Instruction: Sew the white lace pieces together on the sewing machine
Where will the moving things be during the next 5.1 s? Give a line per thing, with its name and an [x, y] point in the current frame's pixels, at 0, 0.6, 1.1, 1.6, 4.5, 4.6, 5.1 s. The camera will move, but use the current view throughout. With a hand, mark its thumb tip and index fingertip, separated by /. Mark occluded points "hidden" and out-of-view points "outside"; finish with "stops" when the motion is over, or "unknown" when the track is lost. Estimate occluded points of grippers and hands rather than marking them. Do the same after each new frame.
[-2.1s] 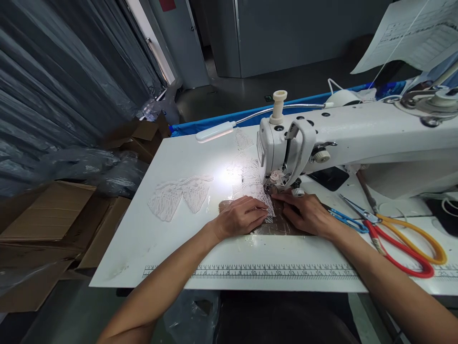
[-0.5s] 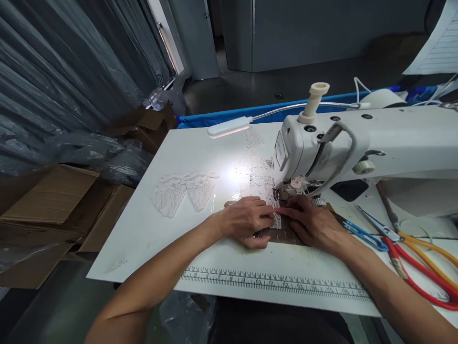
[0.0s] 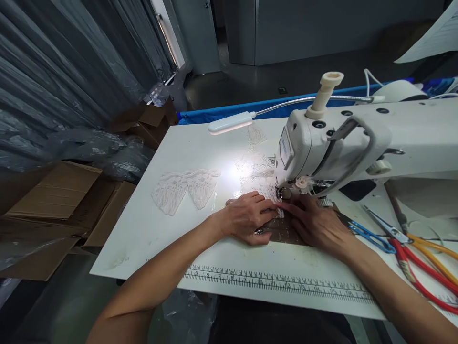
white lace piece: [263, 188] [261, 184] [261, 179] [260, 175] [261, 182] stops
white lace piece: [185, 189] [185, 189] [185, 189] [185, 189] [259, 240] [260, 243] [291, 271]
left hand: [271, 234]/[276, 217] [274, 228]/[276, 207] [277, 225]/[274, 202] [279, 226]/[276, 199] [248, 216]/[245, 216] [252, 223]/[250, 224] [253, 240]/[253, 225]
right hand: [293, 216]/[278, 203] [292, 215]/[279, 203] [293, 216]/[279, 201] [300, 200]/[291, 193] unknown

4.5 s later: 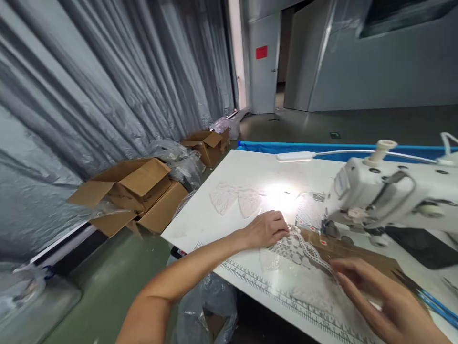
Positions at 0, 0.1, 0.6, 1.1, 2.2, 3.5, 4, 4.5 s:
white lace piece: [309, 207] [309, 207] [309, 207] [309, 202] [316, 199] stops
white lace piece: [299, 260] [302, 259] [337, 286] [321, 258] [304, 255] [306, 246] [304, 247] [303, 248]
left hand: [291, 235]/[286, 235] [295, 242]/[292, 243] [298, 249]/[299, 239] [313, 209]/[315, 214] [305, 249]/[303, 234] [303, 235]/[295, 218] stops

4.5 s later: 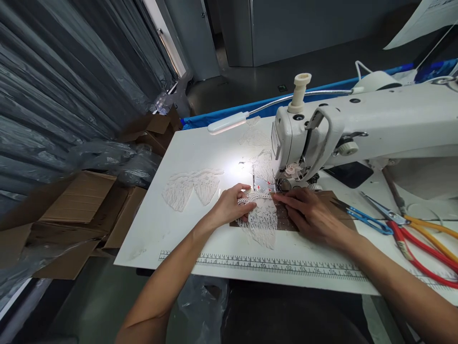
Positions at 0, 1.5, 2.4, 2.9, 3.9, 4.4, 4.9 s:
white lace piece: [261, 217] [260, 219] [267, 209] [268, 207] [268, 205] [268, 204] [267, 201]
left hand: [258, 206]/[252, 191] [253, 200]/[256, 194] [274, 201]/[275, 191] [275, 202]/[277, 191] [275, 202]/[279, 193] [275, 202]/[278, 192] [274, 198]/[276, 190]
right hand: [289, 211]/[273, 198] [288, 223]/[271, 219] [290, 214]/[274, 204] [291, 214]/[275, 206] [292, 214]/[276, 204] [292, 215]/[275, 204] [290, 211]/[275, 202]

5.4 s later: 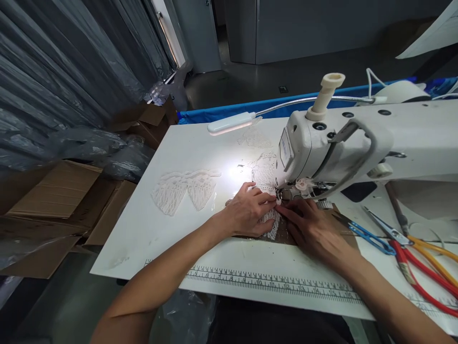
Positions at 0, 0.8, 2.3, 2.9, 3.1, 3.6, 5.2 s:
white lace piece: [267, 205] [268, 199] [268, 202] [269, 203] [268, 203] [268, 202] [262, 186]
left hand: [275, 220]/[278, 208] [280, 211]/[276, 198] [276, 214]/[277, 213] [277, 223]/[275, 221] [276, 223]/[274, 222] [274, 222]/[273, 224] [277, 226]/[277, 207]
right hand: [292, 222]/[276, 210] [296, 218]/[283, 203] [289, 218]/[282, 212] [295, 236]/[276, 227] [298, 231]/[279, 223] [293, 216]/[278, 203] [292, 217]/[279, 204]

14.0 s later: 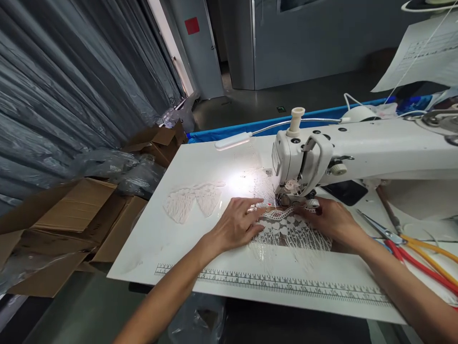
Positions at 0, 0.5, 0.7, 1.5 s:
white lace piece: [288, 229] [277, 240] [264, 238] [262, 232]
left hand: [265, 229]/[268, 213] [272, 240]/[265, 211] [264, 229]/[256, 208] [259, 220]/[249, 205]
right hand: [296, 208]/[307, 216] [280, 224]/[276, 217] [283, 219]/[275, 214] [293, 220]/[279, 211]

